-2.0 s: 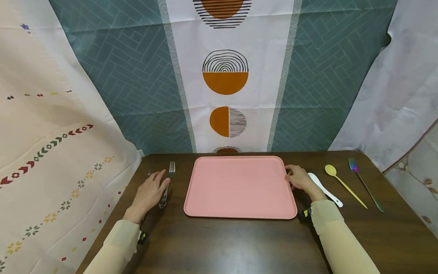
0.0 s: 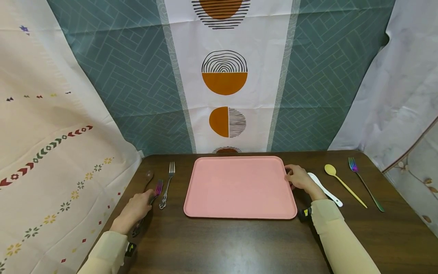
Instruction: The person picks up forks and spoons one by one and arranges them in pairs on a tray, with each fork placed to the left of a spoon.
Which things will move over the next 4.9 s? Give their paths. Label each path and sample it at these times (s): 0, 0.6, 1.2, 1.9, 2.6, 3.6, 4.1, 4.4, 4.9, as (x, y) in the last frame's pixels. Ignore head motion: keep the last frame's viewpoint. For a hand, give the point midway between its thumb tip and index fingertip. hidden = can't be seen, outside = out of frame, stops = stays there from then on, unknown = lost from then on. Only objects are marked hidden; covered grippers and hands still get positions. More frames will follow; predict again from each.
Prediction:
iridescent purple fork with ornate handle: (151, 205) (149, 204) (161, 193) (179, 184) (190, 182) (198, 182) stops
left hand: (150, 201) (150, 199) (162, 188) (180, 179) (192, 174) (198, 175) stops

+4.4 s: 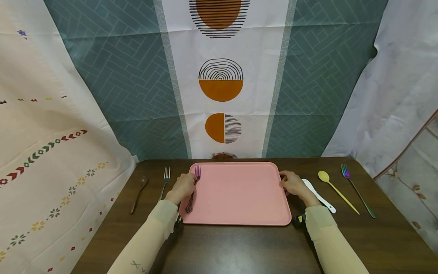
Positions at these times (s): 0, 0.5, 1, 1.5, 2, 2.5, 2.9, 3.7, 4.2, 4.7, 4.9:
left hand: (194, 183) (193, 183) (194, 183) (192, 181) (191, 177) (187, 175) (186, 174) (176, 175) (160, 175) (149, 177) (146, 178)

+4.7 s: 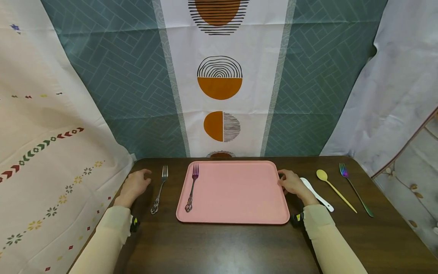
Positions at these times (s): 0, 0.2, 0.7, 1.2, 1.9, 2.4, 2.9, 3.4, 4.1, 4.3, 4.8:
dark brown wooden spoon: (137, 193) (137, 193) (137, 193) (136, 193) (135, 193) (135, 193) (136, 192) (137, 192) (142, 190) (143, 188) (148, 186)
left hand: (147, 176) (144, 177) (140, 181) (137, 184) (134, 186) (136, 189) (137, 188) (139, 187) (145, 183) (147, 182) (152, 179)

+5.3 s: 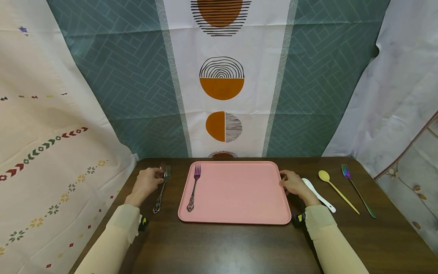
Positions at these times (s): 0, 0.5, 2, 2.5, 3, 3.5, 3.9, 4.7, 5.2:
dark brown wooden spoon: (156, 183) (162, 182) (182, 184) (189, 185) (195, 187) (200, 188) stops
left hand: (160, 177) (164, 175) (183, 177) (190, 180) (197, 181) (201, 183) stops

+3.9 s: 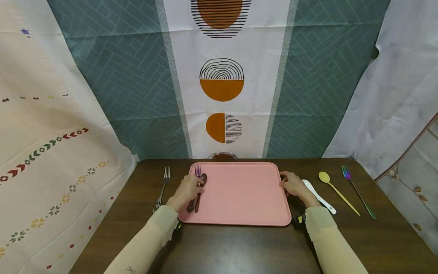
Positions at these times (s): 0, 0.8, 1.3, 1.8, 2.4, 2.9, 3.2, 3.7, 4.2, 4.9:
left hand: (202, 186) (203, 187) (203, 187) (202, 185) (199, 181) (195, 178) (192, 177) (181, 175) (169, 173) (164, 180)

